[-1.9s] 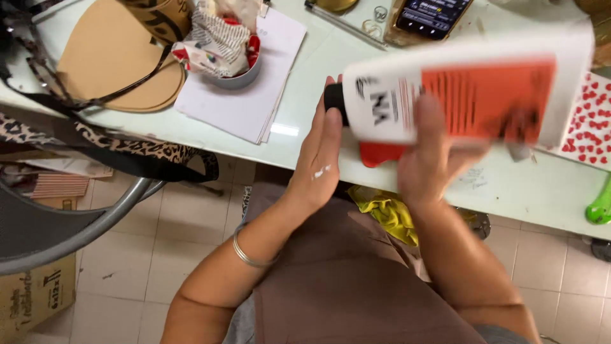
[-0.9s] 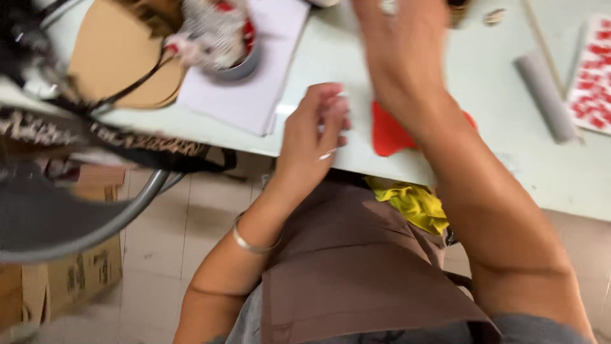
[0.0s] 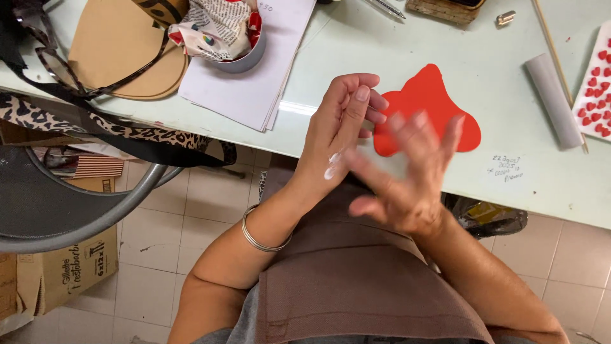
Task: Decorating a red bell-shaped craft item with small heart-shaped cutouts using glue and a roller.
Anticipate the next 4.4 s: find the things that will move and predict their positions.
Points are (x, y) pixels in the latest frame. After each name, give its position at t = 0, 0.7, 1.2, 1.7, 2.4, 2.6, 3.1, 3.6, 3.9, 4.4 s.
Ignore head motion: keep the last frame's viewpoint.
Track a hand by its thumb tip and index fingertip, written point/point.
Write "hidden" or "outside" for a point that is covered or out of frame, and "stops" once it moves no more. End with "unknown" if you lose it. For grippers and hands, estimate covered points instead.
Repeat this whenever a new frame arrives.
small metal heart cutter: (505, 18) (509, 20) (465, 37) (410, 59) (389, 88) hidden hidden hidden hidden (427, 48)
left hand: (362, 93)/(379, 86) outside outside outside (390, 50)/(379, 42) (378, 75)/(366, 53) (372, 87)/(365, 57) (377, 85)/(369, 56) (384, 70)/(374, 52) (417, 37)/(417, 40)
right hand: (350, 214)/(347, 153) (503, 29)/(507, 5) unknown

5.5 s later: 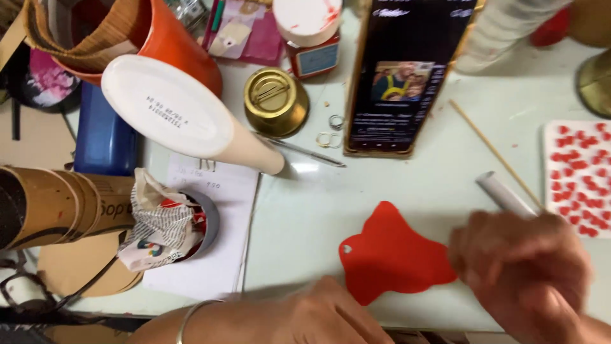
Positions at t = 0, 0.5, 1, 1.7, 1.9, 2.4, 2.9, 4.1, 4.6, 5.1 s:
small metal heart cutter: hidden hidden hidden (392, 209) (392, 207) (424, 193) hidden hidden hidden hidden
right hand: (539, 298)/(499, 268) (464, 317)/(460, 309) outside/(454, 343) (402, 220)/(403, 206) (406, 215)/(405, 200) (445, 191)/(422, 179) (388, 211)/(391, 196) (489, 170)/(489, 170) (560, 125)/(588, 149) (555, 169)/(540, 176)

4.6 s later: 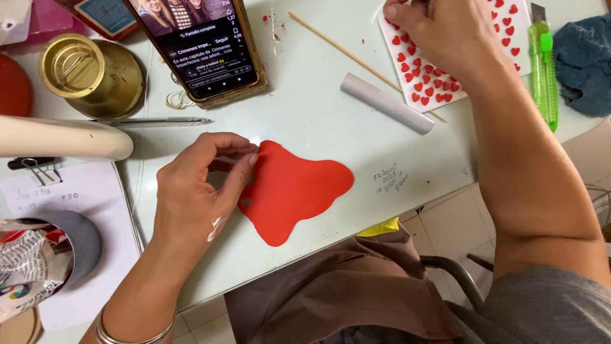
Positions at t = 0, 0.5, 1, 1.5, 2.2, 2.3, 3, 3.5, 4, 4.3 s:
red bell-shaped clay sheet: (289, 189) (292, 190) (291, 186) (292, 188) (336, 227) (355, 231) (306, 210) (325, 247) (323, 250) (306, 230)
grey tube roller: (387, 103) (387, 103) (384, 110) (381, 117) (435, 157) (437, 163) (305, 154) (367, 205) (370, 204) (355, 171)
left hand: (250, 159)/(247, 147) (254, 158)/(250, 151) (249, 158)/(250, 142) (265, 154)/(255, 147) (321, 223)/(329, 221) (331, 241)/(333, 219) (291, 302)/(285, 268) (298, 295)/(249, 242) (319, 277)/(305, 243) (279, 217)/(276, 201)
right hand: (395, 6)/(422, 20) (377, 44)/(372, 57) (328, 104)/(323, 85) (379, 127)/(388, 111) (422, 197)/(415, 161) (413, 209)/(383, 170) (309, 191)/(307, 174) (354, 255)/(346, 217) (366, 244)/(361, 220) (348, 206)/(349, 190)

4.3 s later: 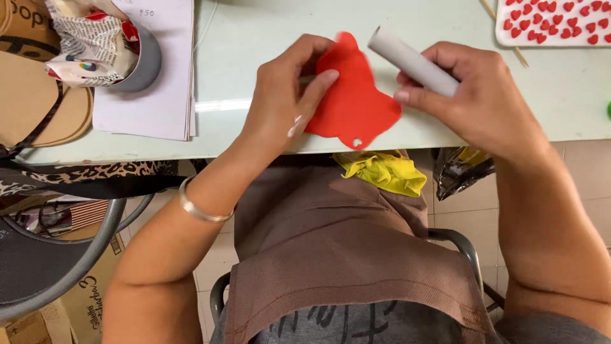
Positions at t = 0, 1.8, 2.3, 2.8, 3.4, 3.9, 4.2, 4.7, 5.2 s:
red bell-shaped clay sheet: (351, 98) (348, 86) (348, 86) (348, 86) (348, 86) (355, 87) (349, 89) (352, 98) (360, 103)
grey tube roller: (417, 64) (345, 30) (344, 72) (353, 108) (371, 143) (459, 50) (455, 39) stops
left hand: (333, 69)/(334, 55) (301, 28)/(306, 29) (323, 46)/(328, 7) (346, 116)/(345, 72) (315, 98)/(320, 59) (344, 34)/(342, 20) (337, 37)/(328, 27) (347, 41)/(374, 31) (325, 58)/(329, 39)

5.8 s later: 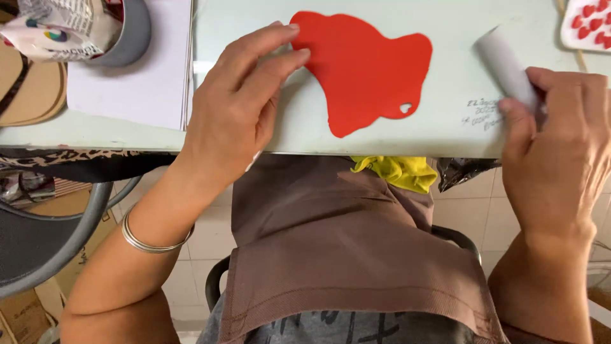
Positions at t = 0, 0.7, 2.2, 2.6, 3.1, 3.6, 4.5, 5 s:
red bell-shaped clay sheet: (363, 72) (361, 69) (361, 69) (369, 76) (385, 91) (375, 81) stops
grey tube roller: (511, 75) (351, 97) (483, 98) (590, 72) (590, 72) (590, 72) (355, 95) (353, 49)
left hand: (273, 66)/(301, 49) (305, 118)/(333, 83) (316, 47)/(299, 28) (305, 24)/(317, 1) (390, 149)/(363, 57) (328, 52)/(329, 15) (345, 155)/(330, 93) (330, 44)/outside
right hand: (505, 98)/(535, 77) (396, 113)/(376, 75) (502, 120)/(508, 101) (421, 95)/(478, 17) (418, 65)/(417, 55) (520, 71)/(549, 44) (382, 100)/(371, 69) (379, 29)/outside

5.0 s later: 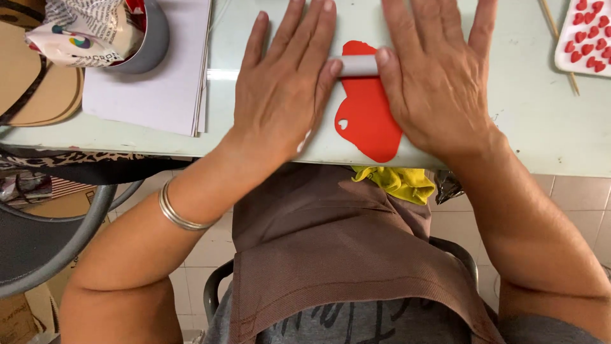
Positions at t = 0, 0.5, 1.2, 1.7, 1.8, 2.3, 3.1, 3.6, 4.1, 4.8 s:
red bell-shaped clay sheet: (368, 103) (368, 103) (368, 103) (368, 103) (368, 103) (368, 103) (396, 98) (395, 121) (421, 121) (397, 132)
grey tube roller: (359, 66) (360, 58) (365, 129) (378, 143) (379, 146) (387, 165) (518, 78) (552, 65) stops
left hand: (336, 60)/(330, 8) (340, 49)/(339, 12) (330, 153)/(340, 121) (332, 151)/(343, 136) (330, 155)/(343, 142) (338, 181)/(345, 175) (362, 56)/(354, 41) (398, 64)/(415, 55) (393, 103)/(381, 138) (389, 116)/(406, 127)
right hand: (383, 48)/outside (382, 38)/outside (404, 152)/(389, 115) (413, 149)/(405, 109) (416, 158)/(406, 119) (422, 165)/(410, 164) (503, 119)/(518, 100) (398, 86)/(390, 67) (443, 83)/(462, 42) (451, 148)/(429, 155)

